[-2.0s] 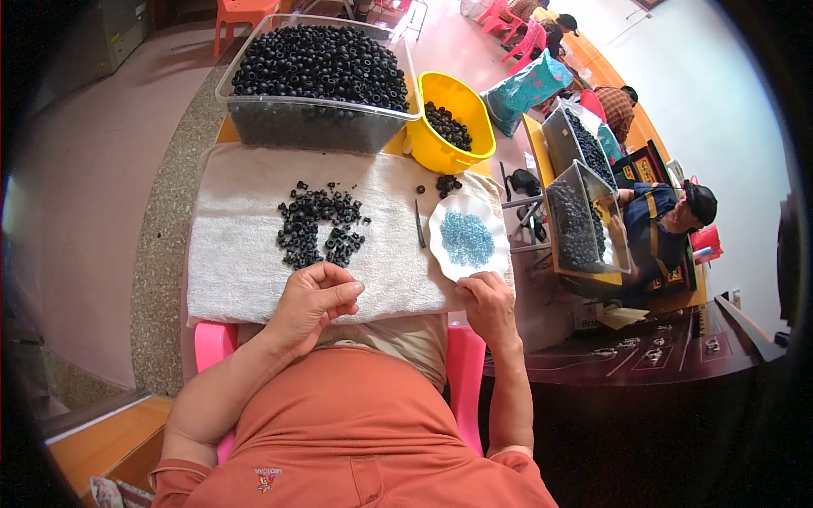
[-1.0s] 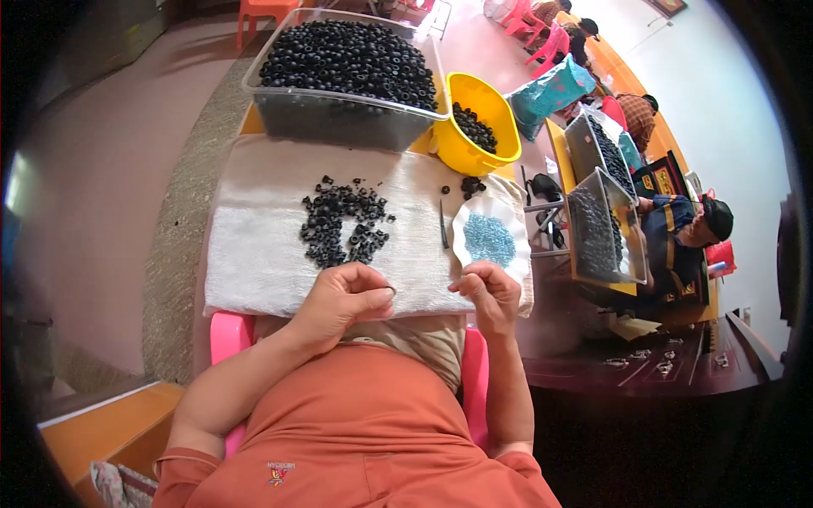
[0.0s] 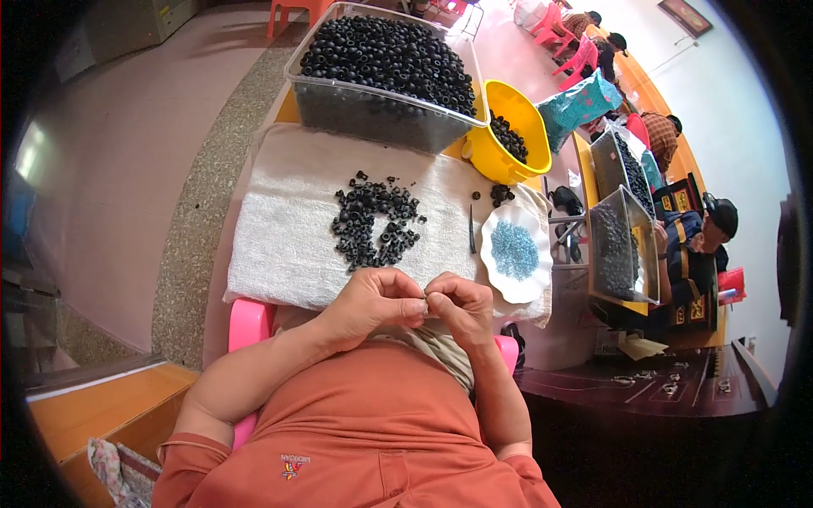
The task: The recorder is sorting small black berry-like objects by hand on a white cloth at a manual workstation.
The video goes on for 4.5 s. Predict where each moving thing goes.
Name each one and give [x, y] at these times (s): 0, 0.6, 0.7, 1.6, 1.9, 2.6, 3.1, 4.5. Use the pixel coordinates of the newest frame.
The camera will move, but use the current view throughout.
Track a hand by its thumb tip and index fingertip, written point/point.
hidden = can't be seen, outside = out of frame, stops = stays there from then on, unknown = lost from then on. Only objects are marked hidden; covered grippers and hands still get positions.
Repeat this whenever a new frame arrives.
small black ring piece: [424, 298] [421, 290] [416, 282] hidden hidden hidden hidden [410, 271]
small black plastic cap: hidden hidden hidden [414, 238] [415, 242] [421, 246] [425, 250] [423, 266]
left hand: [420, 303]/[421, 297] [416, 291]/[418, 288] [412, 285]/[413, 282] [413, 287]/[411, 282] [413, 286]/[410, 283] [413, 284]/[409, 281] [412, 283]/[408, 279] [405, 274]/[405, 269]
right hand: [429, 296]/[427, 297] [424, 299]/[422, 286] [418, 300]/[418, 281] [418, 249]/[419, 235] [422, 250]/[424, 242] [431, 248]/[429, 239] [433, 251]/[429, 246] [431, 267]/[425, 261]

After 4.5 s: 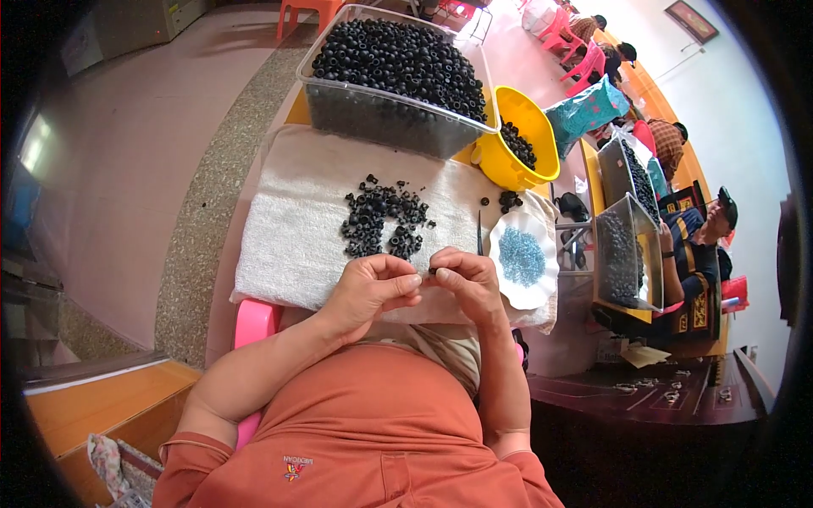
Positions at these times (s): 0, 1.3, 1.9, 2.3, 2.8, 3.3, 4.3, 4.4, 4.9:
small black plastic cap: [432, 271] [420, 275] [417, 272] [411, 275] [415, 273] [417, 276] [445, 258] [510, 209] hidden
left hand: [414, 278]/[414, 273] [409, 277]/[407, 270] [408, 273]/[404, 264] [405, 275]/[401, 263] [406, 271]/[402, 261] [408, 273]/[409, 268] stops
right hand: [439, 272]/[434, 266] [420, 282]/[415, 269] [407, 287]/[416, 263] [401, 287]/[411, 264] [408, 282]/[421, 263] [413, 281]/[421, 266] [437, 267]/[448, 252] [503, 214]/[518, 201] [464, 183]/[465, 171]

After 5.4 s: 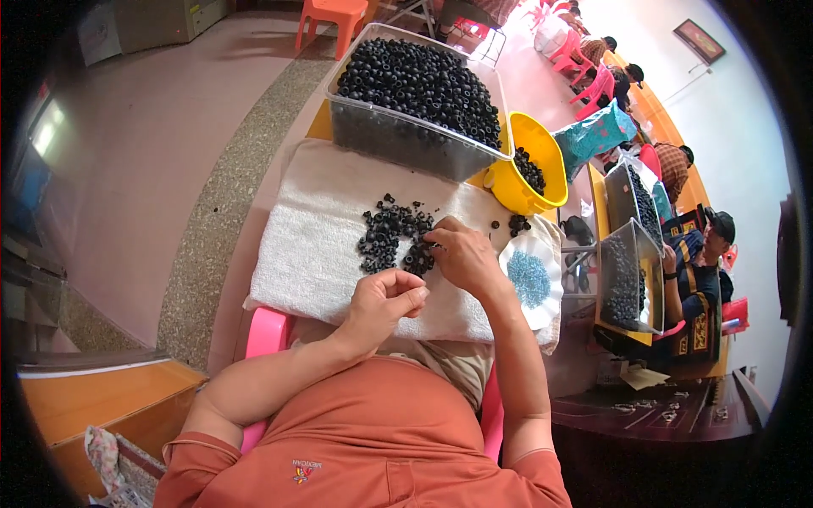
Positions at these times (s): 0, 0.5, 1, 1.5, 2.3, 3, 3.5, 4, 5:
small black ring piece: hidden hidden hidden [418, 258] [427, 282] [434, 294] [430, 297] [431, 297] [438, 313]
left hand: [423, 291]/[423, 288] [414, 282]/[414, 277] [389, 256]/[386, 249] [395, 259]/[392, 253] [416, 281]/[415, 273] [426, 295]/[427, 288] [425, 302]/[423, 286] [427, 301]/[425, 288] [431, 313]/[431, 294]
right hand: [438, 251]/[430, 239] [437, 253]/[437, 243] [418, 272]/[413, 257] [424, 265]/[423, 254] [423, 298]/[426, 276] [424, 308]/[432, 294] [428, 312]/[430, 290] [430, 311]/[433, 291] [428, 320]/[427, 302]

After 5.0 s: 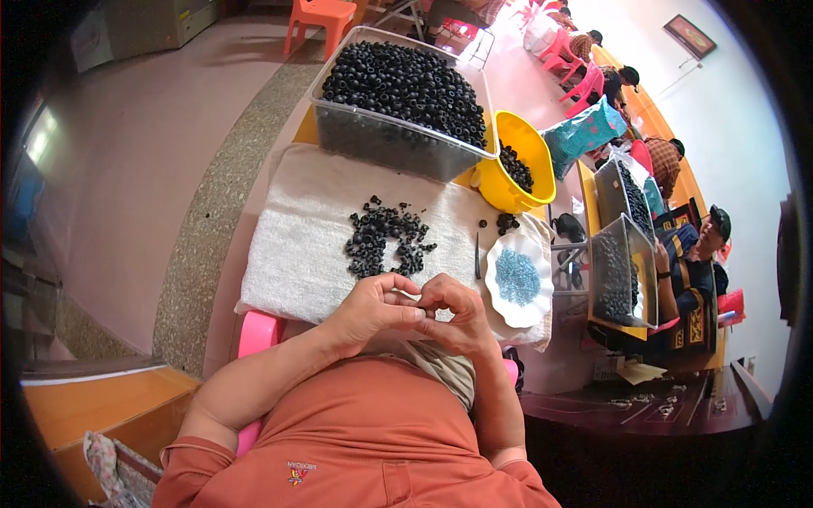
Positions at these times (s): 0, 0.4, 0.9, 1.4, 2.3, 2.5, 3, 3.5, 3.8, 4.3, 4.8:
small black ring piece: [426, 312] [425, 312] hidden hidden [412, 298] [415, 299] [417, 303] [418, 304] [420, 306] [430, 322] [433, 339]
left hand: [418, 313]/[419, 294] [415, 311]/[413, 292] [413, 313]/[413, 293] [414, 311]/[413, 293] [405, 297]/[406, 289] [409, 299]/[411, 291] [412, 302]/[413, 295] [413, 303]/[413, 296] [415, 307]/[416, 299] [426, 323]/[433, 315] [429, 344]/[430, 327]
right hand: [416, 320]/[414, 302] [414, 322]/[413, 304] [411, 327]/[412, 308] [411, 325]/[415, 310] [441, 315]/[446, 297] [490, 305]/[497, 293] [490, 312]/[502, 298] [492, 310]/[494, 302] [502, 308]/[505, 300] [455, 325]/[455, 321] [436, 346]/[437, 341]

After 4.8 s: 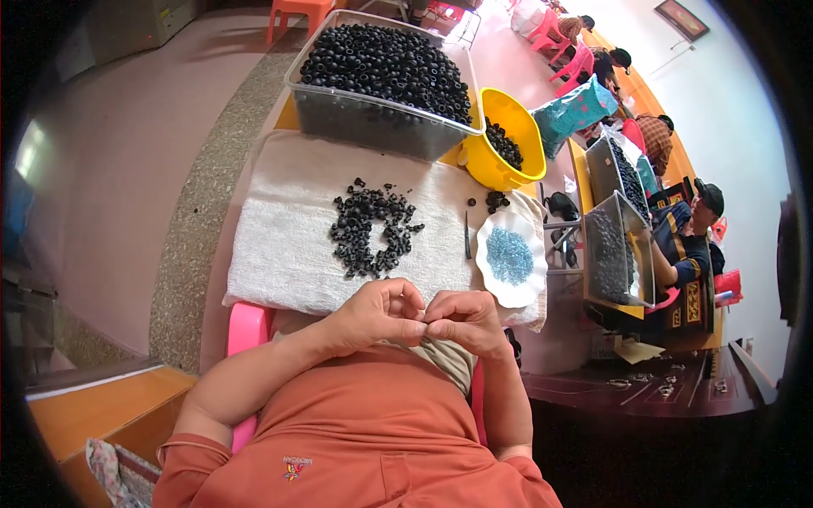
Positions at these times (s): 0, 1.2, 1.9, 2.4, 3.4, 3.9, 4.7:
small black ring piece: [424, 323] [423, 306] [422, 306] [422, 305] [415, 289] [416, 294] hidden
small black plastic cap: hidden [407, 245] hidden hidden [422, 290] [423, 295] [418, 302]
left hand: [420, 328]/[421, 310] [421, 309]/[418, 303] [420, 308]/[417, 302] [419, 306]/[416, 301] [411, 291]/[408, 285] [412, 293]/[412, 289] [415, 305]/[412, 289]
right hand: [428, 329]/[428, 324] [412, 257]/[410, 243] [428, 256]/[423, 246] [424, 254]/[424, 246] [427, 289]/[426, 282] [426, 298]/[425, 291] [424, 301]/[417, 300]

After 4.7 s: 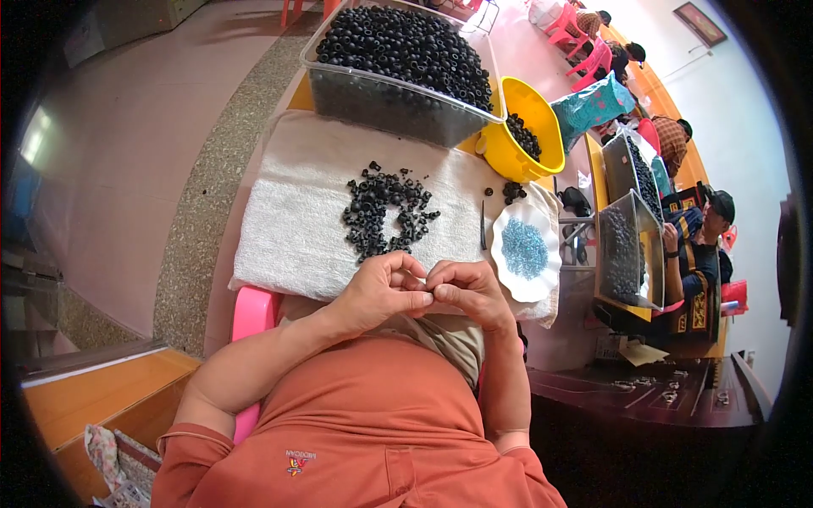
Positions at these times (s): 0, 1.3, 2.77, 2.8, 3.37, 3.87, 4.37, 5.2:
small black plastic cap: [431, 292] [416, 272] [422, 270] [422, 270] [423, 272] [423, 275] [522, 218] hidden
left hand: [428, 295]/[425, 278] [411, 272]/[404, 259] [413, 268]/[412, 260] [413, 268]/[412, 261] [414, 268]/[412, 264] stops
right hand: [436, 291]/[429, 290] [410, 289]/[415, 266] [416, 279]/[427, 259] [415, 279]/[427, 260] [417, 278]/[426, 261] [417, 282]/[425, 263] [511, 221]/[529, 213] [497, 113]/[498, 105]

